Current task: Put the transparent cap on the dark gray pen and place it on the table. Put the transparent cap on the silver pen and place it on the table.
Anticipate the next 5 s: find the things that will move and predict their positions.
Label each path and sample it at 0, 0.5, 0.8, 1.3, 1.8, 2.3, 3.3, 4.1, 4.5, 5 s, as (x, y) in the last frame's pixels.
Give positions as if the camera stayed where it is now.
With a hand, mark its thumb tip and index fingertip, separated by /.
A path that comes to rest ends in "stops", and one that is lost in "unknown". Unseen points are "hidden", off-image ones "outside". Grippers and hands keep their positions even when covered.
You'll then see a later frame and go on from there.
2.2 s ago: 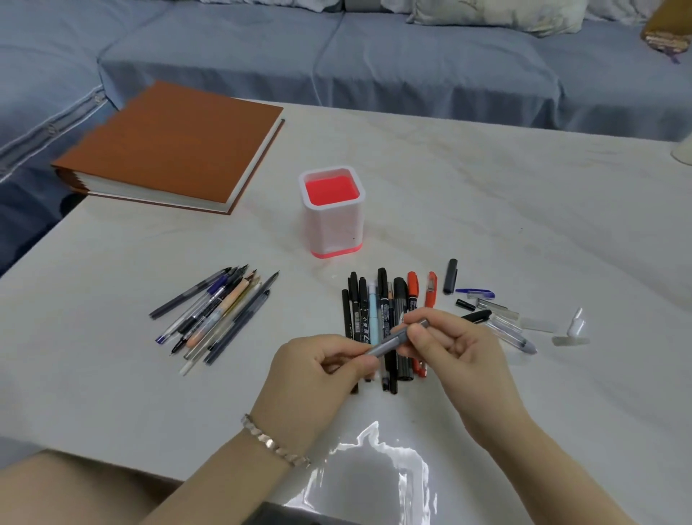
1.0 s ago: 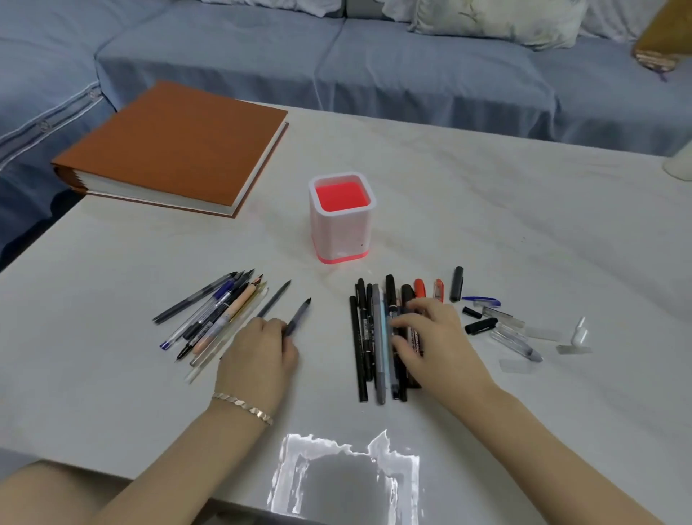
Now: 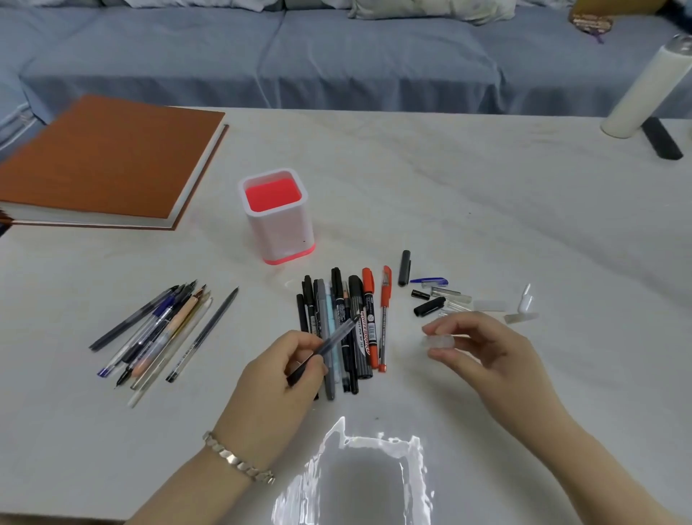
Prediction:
dark gray pen: (322, 349) (317, 368) (314, 385) (291, 387) (296, 358) (314, 334) (332, 319) stops
transparent pen cap: (440, 341) (430, 317) (409, 321) (375, 338) (346, 324) (339, 310) (325, 285) stops
slim silver pen: (203, 334) (203, 334) (203, 334) (203, 334) (203, 334) (214, 319) (335, 336) (336, 342) (343, 358) (350, 365)
slim transparent pen cap: (456, 311) (456, 311) (456, 311) (456, 311) (456, 311) (456, 311) (456, 311) (469, 314) (431, 321) (412, 328)
left hand: (319, 353)/(334, 352) (324, 372)/(340, 364) (331, 385)/(347, 375) (326, 384)/(335, 369) (313, 351)/(323, 382) (199, 374)/(213, 354) (328, 345)/(342, 350) (331, 351)/(345, 356) (338, 367)/(355, 366) (346, 374)/(363, 372)
right hand: (425, 350)/(432, 341) (422, 315)/(432, 291) (400, 317)/(415, 295) (367, 340)/(381, 328) (323, 348)/(345, 302) (320, 303)/(314, 289) (472, 303)/(463, 314) (463, 312)/(459, 307) (428, 318)/(414, 316) (410, 330)/(398, 313)

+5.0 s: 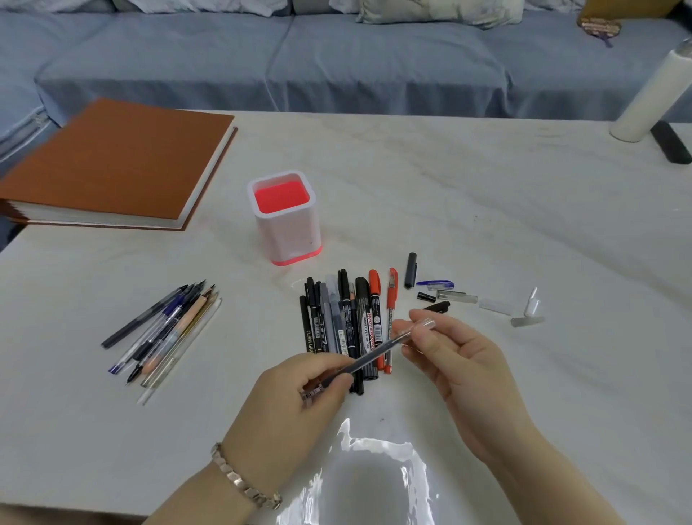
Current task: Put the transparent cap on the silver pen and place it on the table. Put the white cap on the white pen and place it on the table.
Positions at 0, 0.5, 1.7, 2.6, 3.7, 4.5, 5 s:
slim silver pen: (357, 365) (370, 370) (288, 346) stops
slim transparent pen cap: (418, 329) (417, 334) (286, 310) stops
white pen: (182, 352) (182, 352) (198, 339) (363, 336) (354, 346) (357, 361) (360, 370)
white pen cap: (532, 302) (532, 302) (532, 302) hidden (439, 315) (408, 334) (394, 362)
left hand: (352, 375)/(369, 373) (352, 381)/(375, 386) (203, 365)/(202, 360) (351, 331)/(360, 327) (348, 350)/(361, 352) (352, 365)/(370, 367) (353, 378)/(362, 371)
right hand: (417, 332)/(405, 314) (394, 334)/(394, 335) (308, 356)/(304, 349) (521, 314)/(511, 314) (448, 309)/(434, 313) (415, 332)/(407, 331) (394, 357)/(384, 361)

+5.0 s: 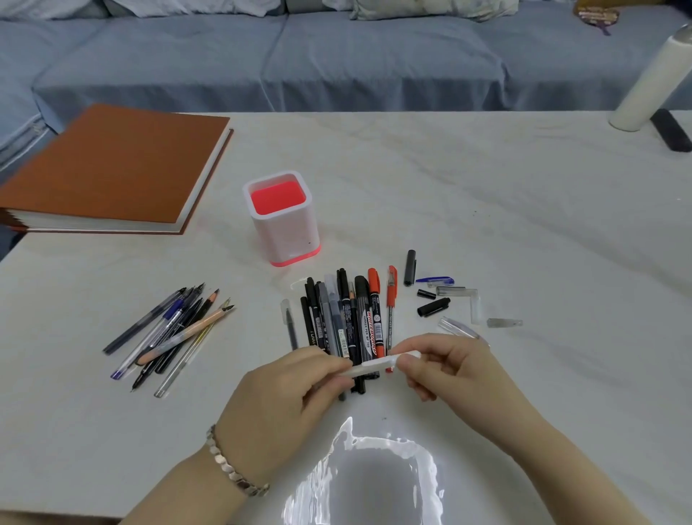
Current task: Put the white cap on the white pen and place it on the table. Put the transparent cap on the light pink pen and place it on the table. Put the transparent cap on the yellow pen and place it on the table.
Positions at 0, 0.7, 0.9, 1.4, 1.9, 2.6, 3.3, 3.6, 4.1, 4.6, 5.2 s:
white pen: (357, 370) (340, 337) (330, 349) (286, 334) stops
white pen cap: (394, 360) (399, 294) (346, 289) (289, 298) stops
light pink pen: (186, 334) (186, 334) (186, 334) (220, 325) (308, 339) (338, 362) (337, 364) (350, 364) (342, 368) (346, 348) (305, 336)
transparent cap with gray tip: (463, 331) (463, 331) (463, 331) (463, 331) (458, 333) (426, 323) (416, 331) (398, 342) (380, 337) (348, 285) (304, 303)
yellow pen: (191, 349) (191, 349) (191, 349) (191, 349) (191, 349) (191, 349) (191, 349) (191, 349) (191, 349) (191, 349) (235, 335)
left hand: (353, 378)/(362, 370) (300, 321)/(310, 325) (200, 317)/(201, 328) (206, 355)/(201, 355) (315, 333)/(326, 319) (349, 361)/(359, 354) (350, 368)/(360, 357) (360, 373)/(368, 359) (340, 373)/(342, 390) (211, 376)/(211, 355) (238, 334)/(248, 314)
right hand: (394, 356)/(384, 360) (362, 309)/(347, 321) (340, 302)/(342, 266) (318, 327)/(313, 318) (461, 334)/(455, 318) (424, 313)/(414, 310) (419, 316)/(406, 318) (392, 335)/(382, 332) (368, 337)/(360, 333) (329, 297)/(325, 294) (324, 330)/(316, 307)

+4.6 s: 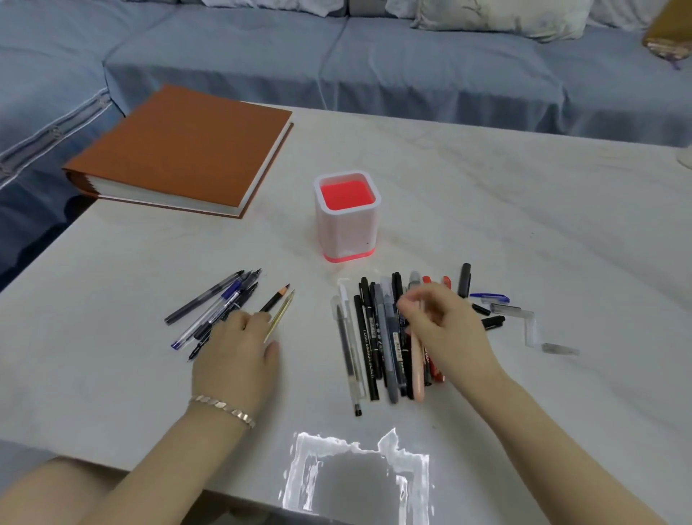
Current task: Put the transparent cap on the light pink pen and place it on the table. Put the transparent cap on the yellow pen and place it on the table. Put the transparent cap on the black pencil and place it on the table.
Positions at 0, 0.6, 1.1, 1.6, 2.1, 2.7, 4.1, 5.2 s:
light pink pen: (417, 352) (369, 332) stops
transparent cap with gray tip: (415, 290) (359, 300) stops
yellow pen: (271, 326) (312, 323) (367, 334) (410, 347) (431, 364) (434, 369) (379, 321) (379, 321)
smoky transparent pen cap: (510, 311) (510, 311) (499, 312) (517, 306) (507, 323) (476, 338) (367, 291) (367, 291)
black pencil: (268, 306) (268, 306) (268, 306) (268, 306) (268, 306) (268, 306) (325, 328) (421, 354)
transparent pencil cap: (560, 350) (560, 350) (560, 350) (560, 350) (560, 350) (560, 350) (560, 350) (537, 336)
left hand: (265, 360)/(267, 338) (301, 323)/(308, 305) (353, 335)/(365, 323) (391, 351)/(420, 347) (416, 373)/(446, 366) (432, 378)/(458, 370) (316, 331)/(327, 319) (404, 359)/(428, 360)
right hand: (395, 299)/(393, 295) (385, 331)/(376, 306) (513, 309)/(502, 307) (500, 315)/(501, 299) (502, 318)/(491, 319) (471, 343)/(457, 334) (452, 329)/(441, 323) (535, 332)/(537, 327)

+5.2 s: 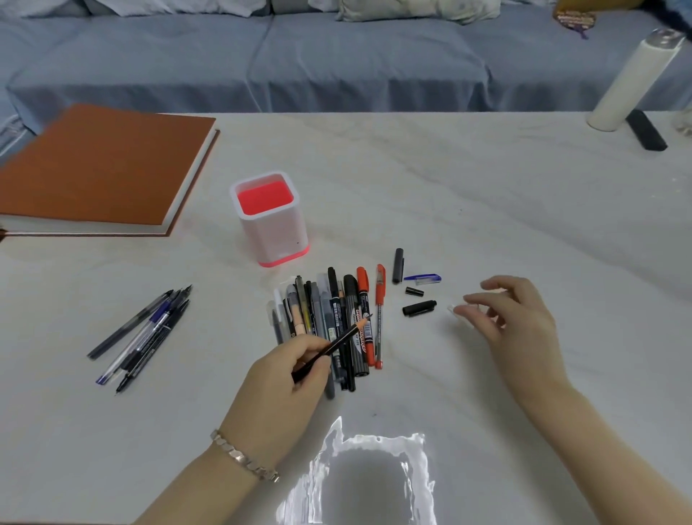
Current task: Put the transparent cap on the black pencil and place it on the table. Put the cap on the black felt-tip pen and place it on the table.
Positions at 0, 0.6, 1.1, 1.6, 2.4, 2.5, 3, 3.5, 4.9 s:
black pencil: (330, 349) (317, 361) (320, 371) (319, 386) (297, 357) (297, 357) (297, 357) hidden hidden
transparent pencil cap: (460, 310) (401, 319) (383, 329) (353, 327) hidden hidden hidden hidden hidden
black felt-tip pen: (152, 346) (152, 346) (152, 346) (152, 346) (180, 345) (185, 342) (270, 335) (311, 342) (315, 323)
black marker cap with clip: (419, 308) (419, 308) (419, 308) (419, 308) (419, 308) (419, 308) (414, 309) (402, 319) (339, 298)
left hand: (328, 355)/(345, 352) (321, 367)/(336, 363) (326, 376)/(344, 369) (296, 358)/(305, 356) (171, 363)/(171, 359) (185, 342)/(187, 335) (268, 339)/(274, 330) (305, 349)/(323, 342) (318, 327)/(340, 314)
right hand: (457, 306)/(459, 300) (390, 323)/(386, 318) (377, 333)/(358, 342) (341, 330)/(326, 328) (288, 340)/(290, 342) (288, 357)/(289, 353) (417, 314)/(403, 299) (399, 315)/(388, 314) (394, 312)/(380, 297)

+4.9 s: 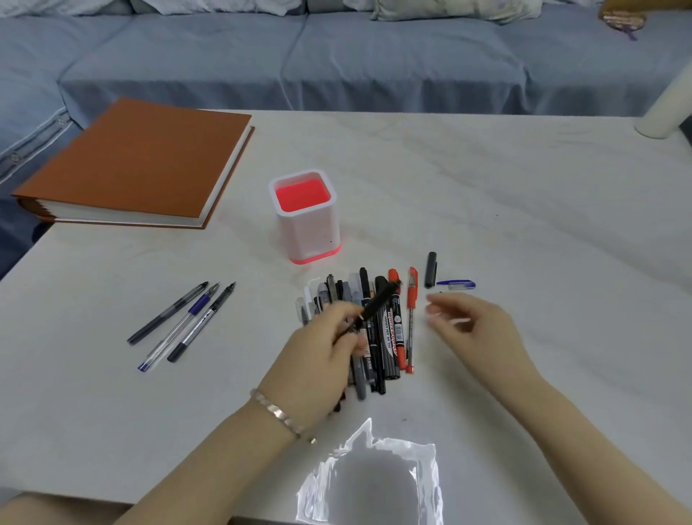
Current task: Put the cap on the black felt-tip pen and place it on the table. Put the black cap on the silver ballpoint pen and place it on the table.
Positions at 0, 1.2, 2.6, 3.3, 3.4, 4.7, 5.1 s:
black felt-tip pen: (355, 324) (308, 333) (323, 331) (340, 331) stops
black marker cap with clip: (379, 300) (251, 316) (320, 294) (326, 293) stops
small black marker cap: hidden (396, 352) hidden (358, 376) (358, 376) hidden hidden
silver ballpoint pen with black grip: (202, 322) (202, 322) (216, 330) (310, 324) (312, 325) (346, 361) (352, 361)
matte black pen cap: (430, 270) (430, 270) (430, 270) (430, 270) (431, 265) (429, 317) (421, 330)
left hand: (355, 327)/(378, 315) (297, 315)/(293, 310) (207, 346)/(216, 327) (309, 319)/(320, 320) (314, 321)/(326, 328) (349, 367)/(368, 355) (353, 368)/(362, 337)
right hand: (429, 317)/(415, 301) (376, 360)/(373, 346) (331, 324)/(324, 307) (442, 288)/(422, 272) (422, 276)/(416, 266) (426, 312)/(410, 300) (419, 326)/(401, 320)

